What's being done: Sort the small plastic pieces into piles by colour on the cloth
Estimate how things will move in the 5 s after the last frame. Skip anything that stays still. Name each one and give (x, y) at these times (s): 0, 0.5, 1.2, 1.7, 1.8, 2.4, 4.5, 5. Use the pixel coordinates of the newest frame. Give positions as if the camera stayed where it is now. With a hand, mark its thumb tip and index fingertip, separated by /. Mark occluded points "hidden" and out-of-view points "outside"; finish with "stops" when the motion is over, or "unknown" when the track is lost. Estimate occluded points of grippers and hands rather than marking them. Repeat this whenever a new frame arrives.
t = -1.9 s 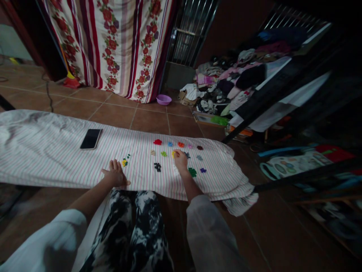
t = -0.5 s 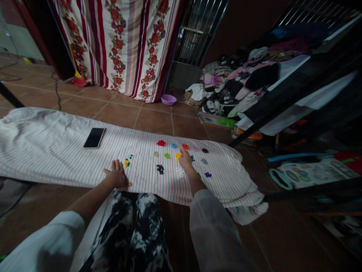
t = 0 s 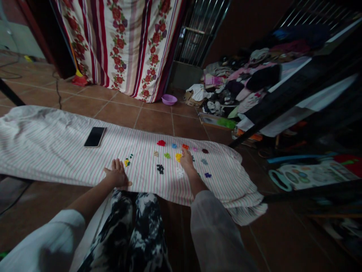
right hand: (183, 158)/(181, 148) (165, 153)/(161, 150) (127, 162)/(125, 162) (126, 162)/(127, 161) (126, 162)/(127, 160) (130, 159)/(129, 159) unknown

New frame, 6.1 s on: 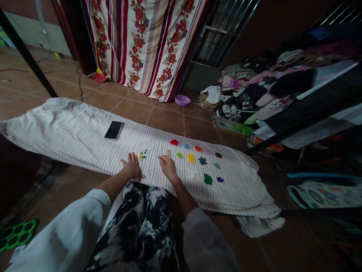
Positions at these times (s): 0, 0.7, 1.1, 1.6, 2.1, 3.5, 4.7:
small yellow plastic piece: hidden (140, 158) (148, 160) (190, 158) (193, 158) hidden hidden
right hand: (161, 159)/(158, 158) (142, 160)/(141, 159) (149, 161)/(147, 160) (190, 160)/(188, 157) (194, 159)/(192, 157) (149, 154)/(147, 153) (151, 153)/(149, 152)

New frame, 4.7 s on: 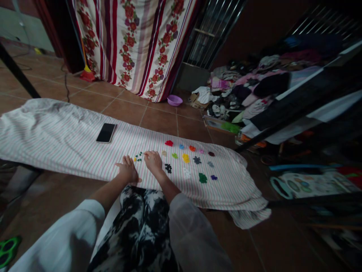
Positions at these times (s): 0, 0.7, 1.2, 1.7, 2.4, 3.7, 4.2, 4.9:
small yellow plastic piece: (145, 154) (187, 151) (186, 153) hidden hidden hidden hidden hidden
small dark green plastic piece: hidden hidden hidden hidden hidden (141, 160) (178, 168) (208, 182)
right hand: (146, 155)/(144, 155) (189, 152)/(187, 151) (189, 153)/(186, 153) unknown

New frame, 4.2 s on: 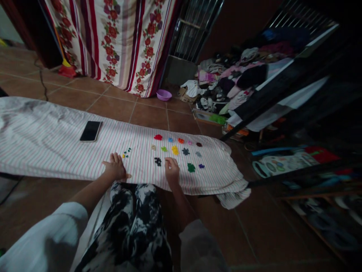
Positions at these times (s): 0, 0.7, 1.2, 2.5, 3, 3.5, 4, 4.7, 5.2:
small dark green plastic piece: (166, 160) (196, 171) (195, 172) hidden hidden hidden hidden hidden hidden
small dark green plastic piece: hidden hidden hidden (129, 149) (132, 151) (132, 149) (188, 164) (188, 162) (189, 161)
right hand: (168, 163)/(164, 160) (198, 173)/(196, 168) (200, 174)/(198, 169) (132, 153)/(127, 147) (133, 152)/(132, 153) (134, 150)/(133, 149) (193, 167)/(188, 165) (190, 166)/(187, 164) (202, 167)/(202, 164)

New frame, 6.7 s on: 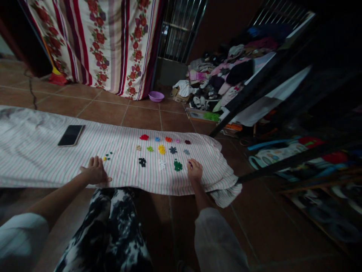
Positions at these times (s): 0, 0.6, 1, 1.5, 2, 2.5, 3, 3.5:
small dark green plastic piece: hidden hidden (108, 158) (106, 157) (109, 157) (152, 159) (179, 161) hidden
right hand: (190, 164)/(188, 161) (190, 161)/(188, 158) (150, 158)/(146, 155) (108, 160)/(105, 157) (109, 161)/(108, 159) (152, 163)/(151, 159) (181, 162)/(178, 160) (175, 161)/(173, 158)

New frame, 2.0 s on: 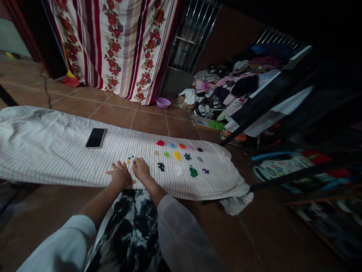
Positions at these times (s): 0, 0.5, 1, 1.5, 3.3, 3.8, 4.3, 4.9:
small dark green plastic piece: (134, 161) (174, 165) (195, 168) hidden hidden hidden hidden hidden
small yellow plastic piece: hidden (128, 163) (128, 163) (128, 163) (127, 162) (128, 163) (165, 153) (176, 154)
right hand: (135, 165)/(133, 163) (175, 169)/(173, 165) (198, 169)/(195, 167) (192, 168)/(190, 165) (128, 164)/(126, 162) (130, 163)/(130, 163) (166, 155)/(163, 154) (177, 157)/(176, 156)

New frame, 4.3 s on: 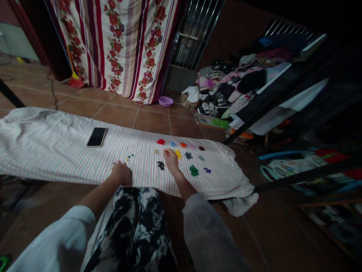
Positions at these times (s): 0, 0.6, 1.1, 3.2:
small yellow plastic piece: (165, 152) (176, 153) hidden hidden
right hand: (165, 153)/(163, 152) (177, 156)/(176, 155) (177, 157)/(176, 157) (136, 158)/(135, 157)

